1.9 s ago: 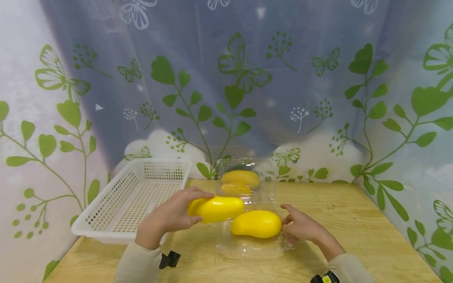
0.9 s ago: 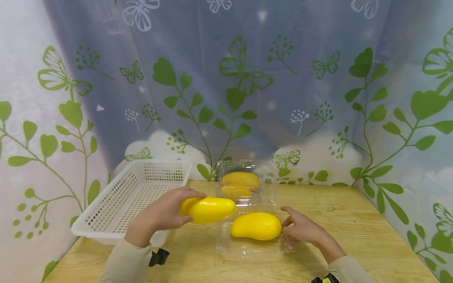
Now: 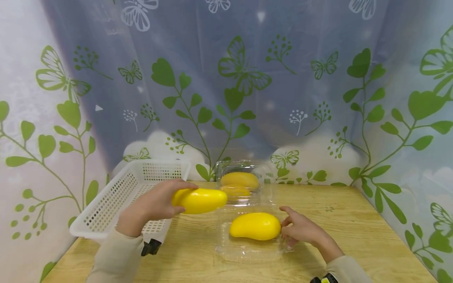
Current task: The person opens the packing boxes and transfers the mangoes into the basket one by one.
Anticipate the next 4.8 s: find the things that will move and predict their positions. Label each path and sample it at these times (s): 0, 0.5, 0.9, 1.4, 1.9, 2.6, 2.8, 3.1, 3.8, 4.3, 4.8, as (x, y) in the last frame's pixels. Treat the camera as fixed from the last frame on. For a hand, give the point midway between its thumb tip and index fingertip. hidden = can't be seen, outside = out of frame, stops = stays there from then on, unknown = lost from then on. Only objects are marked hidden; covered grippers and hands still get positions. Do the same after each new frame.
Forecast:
yellow mango: (200, 200) (194, 194) (188, 193) (183, 193) (180, 189) (178, 186) (178, 186) (178, 185) (176, 185) (173, 184) (172, 183)
left hand: (193, 196) (187, 191) (182, 191) (177, 190) (176, 188) (173, 184) (174, 184) (174, 183) (172, 183) (169, 183) (167, 182)

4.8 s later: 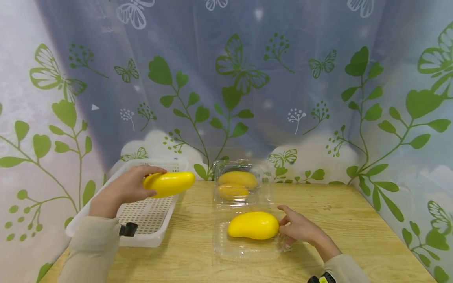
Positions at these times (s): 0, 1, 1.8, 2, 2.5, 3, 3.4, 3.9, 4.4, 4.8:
yellow mango: (169, 183) (167, 183) (163, 180) (162, 180) (159, 180) (159, 180) (158, 179) (156, 178) (154, 180) (153, 181)
left hand: (165, 181) (164, 180) (161, 177) (160, 177) (158, 177) (158, 177) (157, 176) (156, 175) (153, 176) (152, 177)

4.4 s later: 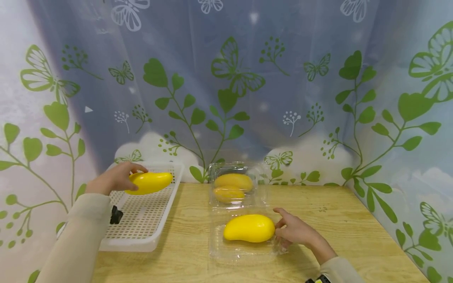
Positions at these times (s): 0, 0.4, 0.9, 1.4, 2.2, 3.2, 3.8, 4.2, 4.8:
left hand: (148, 179) (147, 180) (145, 183) (144, 186) (147, 186) (143, 185) (142, 185) (146, 181) (167, 163)

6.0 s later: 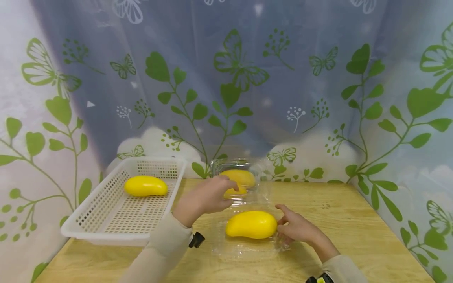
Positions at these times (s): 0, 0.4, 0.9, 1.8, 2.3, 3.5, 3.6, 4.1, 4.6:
left hand: (235, 195) (243, 202) (252, 204) (257, 203) (258, 203) (260, 215) (261, 216) (259, 219) (260, 222)

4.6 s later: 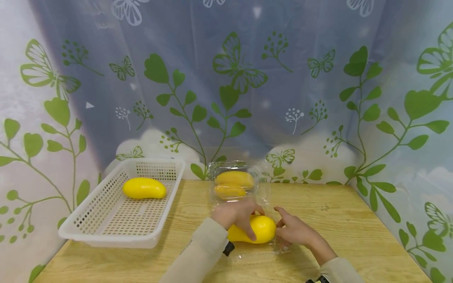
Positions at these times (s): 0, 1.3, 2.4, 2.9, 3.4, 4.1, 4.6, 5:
yellow mango: (251, 230) (249, 224) (236, 213) (227, 211) (218, 210) (214, 209) (209, 207) (206, 205)
left hand: (259, 223) (258, 218) (246, 205) (237, 204) (227, 202) (224, 201) (219, 200) (216, 198)

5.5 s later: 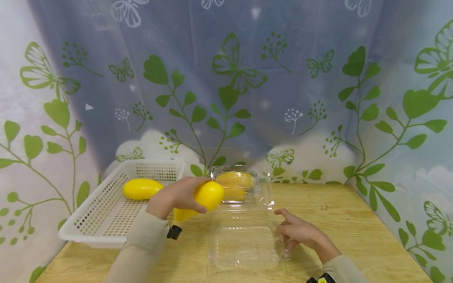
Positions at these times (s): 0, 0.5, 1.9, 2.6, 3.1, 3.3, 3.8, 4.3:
yellow mango: (200, 200) (192, 198) (166, 190) (153, 191) (149, 193) (148, 194) (147, 194) (144, 195)
left hand: (211, 192) (204, 192) (179, 184) (167, 187) (161, 189) (160, 190) (159, 190) (155, 191)

